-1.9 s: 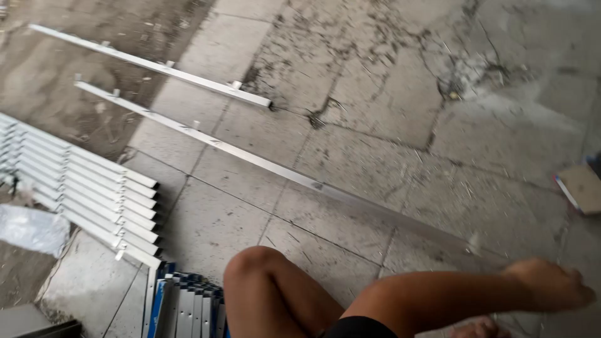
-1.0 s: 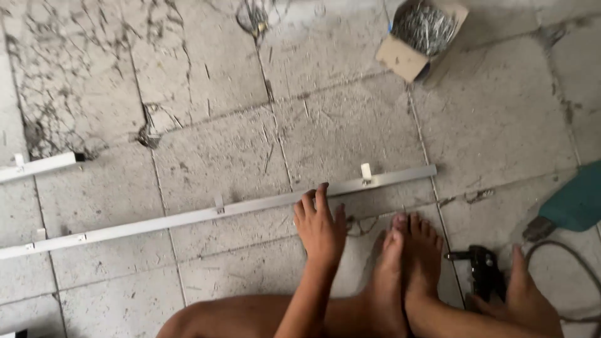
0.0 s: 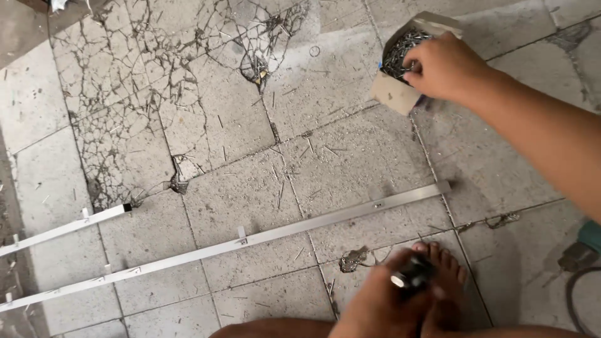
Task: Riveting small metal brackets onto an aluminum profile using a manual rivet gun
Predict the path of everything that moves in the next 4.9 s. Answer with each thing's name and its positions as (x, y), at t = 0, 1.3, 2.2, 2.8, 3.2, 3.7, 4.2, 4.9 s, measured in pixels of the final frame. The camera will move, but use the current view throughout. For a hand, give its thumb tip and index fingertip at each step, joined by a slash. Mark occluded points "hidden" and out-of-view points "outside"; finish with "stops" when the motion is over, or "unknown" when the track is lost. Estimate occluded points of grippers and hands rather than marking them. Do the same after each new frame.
black rivet gun with red handles: (413, 277) (456, 256) (415, 252) (469, 303) outside outside outside outside
left hand: (436, 287)/(432, 255) (459, 228)/(457, 223) (436, 252)/(451, 257) outside/(471, 313) outside unknown
right hand: (406, 79)/(404, 66) (454, 220)/(407, 214) (489, 280)/(447, 200) (451, 298)/(445, 287) (547, 312)/(491, 283) (278, 273)/(275, 272) (287, 321)/(257, 311) outside

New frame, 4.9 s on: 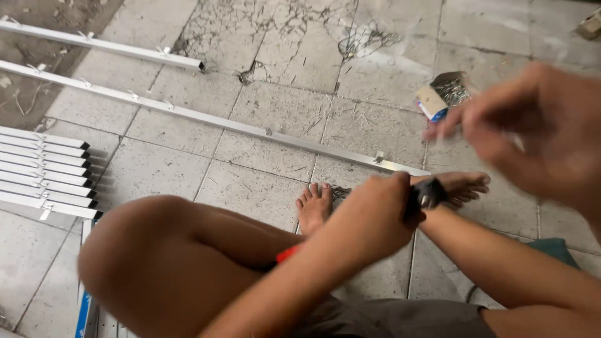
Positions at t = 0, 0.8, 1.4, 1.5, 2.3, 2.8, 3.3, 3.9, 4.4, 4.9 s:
long aluminum profile with brackets: (221, 122) (221, 122) (221, 122) (221, 122) (221, 122) (221, 122) (269, 137) (274, 134) (271, 126) (269, 123)
black rivet gun with red handles: (404, 207) (460, 153) (438, 123) (439, 149) (427, 186) (429, 175) (419, 164) (423, 171) (396, 157) (390, 144)
small silver rivet: hidden hidden (388, 120) (387, 133) (386, 171) (383, 163) hidden hidden hidden hidden
left hand: (415, 218)/(405, 197) (443, 169)/(442, 153) (462, 118)/(472, 119) (448, 119)/(456, 121) (416, 155)/(413, 163) (411, 151)/(410, 160) (388, 150)/(404, 157) (397, 150)/(412, 159) (365, 133)/(382, 142) (352, 129)/(378, 138)
right hand: (472, 127)/(468, 140) (516, 139)/(509, 113) (477, 222)/(457, 189) (458, 198)/(426, 195) (462, 216)/(440, 197) (458, 198)/(437, 190) (444, 176)/(454, 175) (436, 193)/(450, 193) (406, 191)/(414, 178) (416, 165)/(434, 161)

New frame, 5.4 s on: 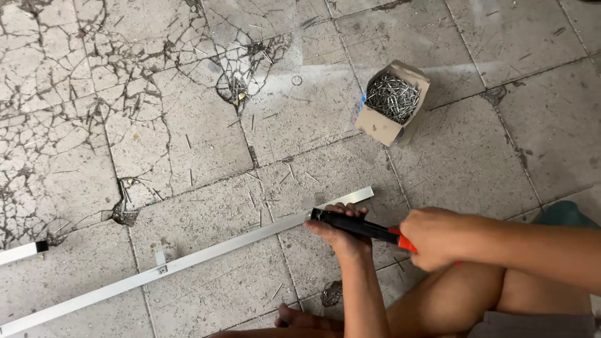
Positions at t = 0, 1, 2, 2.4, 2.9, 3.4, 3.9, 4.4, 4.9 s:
long aluminum profile with brackets: (188, 261) (181, 275) (158, 279) (158, 279) (158, 279) (158, 279) (158, 279) (179, 273) (186, 266)
black rivet gun with red handles: (364, 228) (368, 234) (347, 217) (341, 203) (359, 222) (348, 223) (358, 186) (391, 209) (379, 220)
small silver rivet: hidden hidden hidden hidden (330, 174) (340, 176) (294, 156) (335, 185) (325, 209)
left hand: (305, 226)/(341, 214) (307, 226)/(344, 217) (351, 215)/(335, 205) (348, 228)/(318, 203) (355, 222)/(350, 199) (364, 231)/(342, 208) (347, 222)/(316, 180) (305, 220)/(312, 217) (298, 217)/(311, 211)
right hand: (411, 257)/(427, 250) (418, 261)/(434, 256) (398, 197)/(404, 200) (373, 103)/(369, 99) (331, 182)/(311, 166) (368, 220)/(333, 175) (368, 252)/(357, 224) (410, 253)/(418, 253) (406, 234)/(426, 250)

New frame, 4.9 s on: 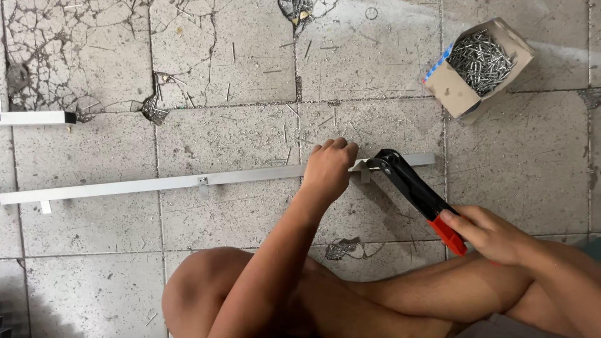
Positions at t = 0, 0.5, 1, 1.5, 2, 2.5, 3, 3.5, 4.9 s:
long aluminum profile with brackets: (211, 178) (203, 185) (205, 182) (216, 182) (211, 183) (212, 182) (200, 195) stops
black rivet gun with red handles: (418, 192) (420, 190) (421, 189) (430, 198) (426, 199) (417, 196) (448, 170) (410, 199) (382, 162)
left hand: (332, 165)/(348, 163) (387, 200)/(372, 206) (377, 159)/(405, 164) (369, 168)/(404, 171) (369, 170)/(404, 173) (370, 171)/(402, 173) (458, 172)/(431, 145) (404, 224)/(389, 188) (419, 173)/(384, 161)
right hand: (443, 214)/(458, 236) (435, 207)/(460, 225) (436, 217)/(461, 222) (478, 230)/(492, 233) (471, 237)/(483, 235) (441, 235)/(448, 226) (482, 220)/(517, 226) (470, 61)/(464, 52) (438, 229)/(406, 166)

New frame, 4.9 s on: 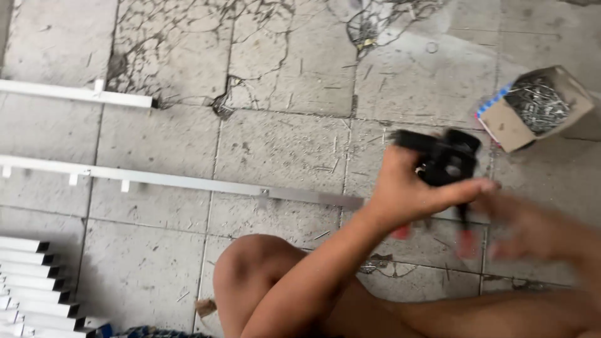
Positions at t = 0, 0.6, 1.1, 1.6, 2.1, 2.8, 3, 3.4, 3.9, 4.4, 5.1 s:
long aluminum profile with brackets: (235, 188) (249, 183) (284, 178) (279, 187) (279, 187) (286, 183) (294, 185) (296, 184) (295, 182) (316, 191) (316, 191)
black rivet gun with red handles: (446, 178) (535, 180) (481, 189) (415, 210) (427, 207) (423, 211) (434, 217) (422, 216) (427, 216) (445, 206) (464, 226)
small silver rivet: hidden (499, 109) (419, 138) hidden hidden hidden hidden hidden hidden hidden hidden
left hand: (483, 191)/(447, 178) (393, 196)/(406, 188) (428, 211)/(448, 182) (443, 252)/(441, 240) (390, 186)/(412, 182) (383, 193)/(431, 197) (384, 195)/(435, 202) (383, 198)/(421, 202) (383, 198)/(418, 200) (419, 183)/(459, 192) (454, 243)/(442, 208)
right hand: (482, 254)/(452, 192) (509, 237)/(492, 215) (498, 228)/(474, 220) (440, 214)/(463, 239) (449, 219)/(454, 233) (456, 254)/(472, 250) (492, 255)/(517, 250) (453, 257)/(458, 249) (445, 270)/(457, 253) (466, 246)/(480, 247) (554, 115)/(547, 112)

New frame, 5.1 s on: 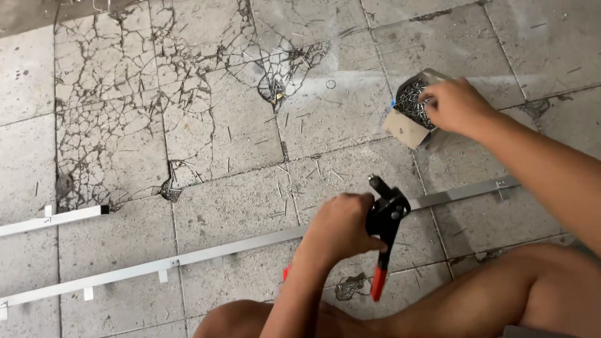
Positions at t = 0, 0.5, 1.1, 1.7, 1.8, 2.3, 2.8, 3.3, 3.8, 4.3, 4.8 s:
long aluminum profile with brackets: (263, 240) (263, 240) (263, 240) (263, 240) (263, 240) (281, 231) (283, 213) (279, 213) (278, 213) (284, 215) (282, 210)
black rivet gun with red handles: (385, 230) (391, 218) (393, 217) (383, 219) (371, 193) (401, 183) (403, 212) (416, 213) (404, 208) (404, 214) (410, 215)
small silver rivet: hidden hidden (378, 159) (383, 166) (337, 155) (343, 156) (344, 194) (355, 196) hidden hidden hidden
left hand: (382, 249)/(364, 220) (388, 241)/(370, 210) (388, 235)/(374, 203) (392, 240)/(369, 208) (389, 211)/(373, 182) (339, 235)/(335, 204) (335, 195)/(331, 192) (335, 195)/(328, 191) (334, 194)/(327, 188) (350, 197)/(381, 190) (351, 202)/(382, 197)
right hand: (429, 112)/(425, 110) (413, 106)/(413, 100) (383, 147)/(380, 143) (392, 177)/(369, 139) (407, 194)/(376, 145) (416, 235)/(414, 221) (428, 240)/(424, 236) (441, 234)/(432, 237) (428, 230)/(436, 238) (431, 242)/(435, 232) (455, 256)/(442, 235)

